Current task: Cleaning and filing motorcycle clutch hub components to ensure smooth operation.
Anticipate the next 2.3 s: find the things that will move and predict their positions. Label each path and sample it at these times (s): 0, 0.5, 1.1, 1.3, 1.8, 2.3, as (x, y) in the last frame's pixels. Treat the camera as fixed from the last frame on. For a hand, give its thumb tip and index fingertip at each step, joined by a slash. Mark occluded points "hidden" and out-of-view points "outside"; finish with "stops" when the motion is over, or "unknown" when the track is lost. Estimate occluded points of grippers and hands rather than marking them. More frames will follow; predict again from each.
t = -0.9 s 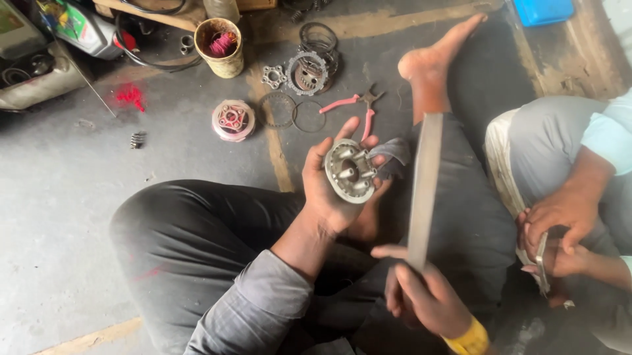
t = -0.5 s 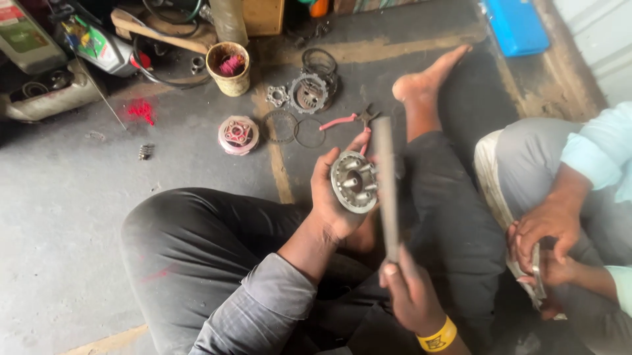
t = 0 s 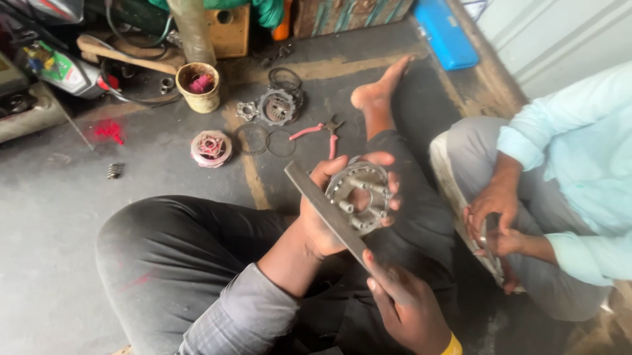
round silver clutch hub: (357, 198) (347, 194) (364, 200) (359, 199) (373, 214) (331, 178)
long flat metal file: (331, 214) (316, 244) (331, 233) (336, 253) (321, 218) (302, 201)
left hand: (341, 156)/(388, 156) (329, 140)/(375, 148) (343, 153)/(400, 147) (334, 148)/(396, 135) (350, 158)/(405, 182) (295, 135)/(353, 134)
right hand: (372, 284)/(367, 251) (357, 300)/(354, 265) (382, 296)/(369, 260) (379, 301)/(374, 270) (362, 282)/(355, 245) (341, 261)/(333, 225)

